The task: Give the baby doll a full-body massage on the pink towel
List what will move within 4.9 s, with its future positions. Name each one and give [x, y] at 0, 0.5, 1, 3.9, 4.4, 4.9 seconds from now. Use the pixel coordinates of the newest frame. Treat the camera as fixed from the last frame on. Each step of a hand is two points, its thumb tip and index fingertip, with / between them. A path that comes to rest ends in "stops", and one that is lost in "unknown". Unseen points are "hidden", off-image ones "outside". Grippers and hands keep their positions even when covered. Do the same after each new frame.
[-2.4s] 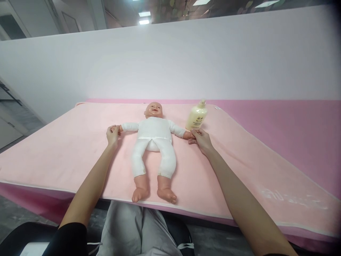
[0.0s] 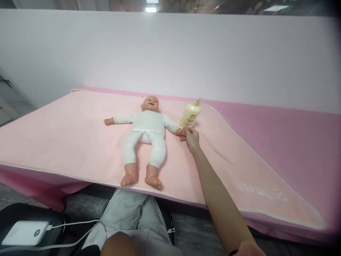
baby doll with white cloth body: [148, 128] [148, 130] [149, 128] [221, 146] [172, 140] [152, 138]
right hand: [184, 128]/[184, 130] [184, 127]/[184, 129] [195, 129]/[194, 129] unknown

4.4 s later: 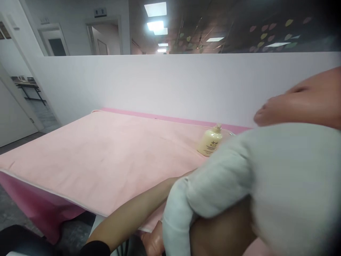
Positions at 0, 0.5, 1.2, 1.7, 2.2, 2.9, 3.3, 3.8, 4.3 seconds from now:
baby doll with white cloth body: [197, 172] [169, 164] [166, 165] [165, 164] [166, 162] stops

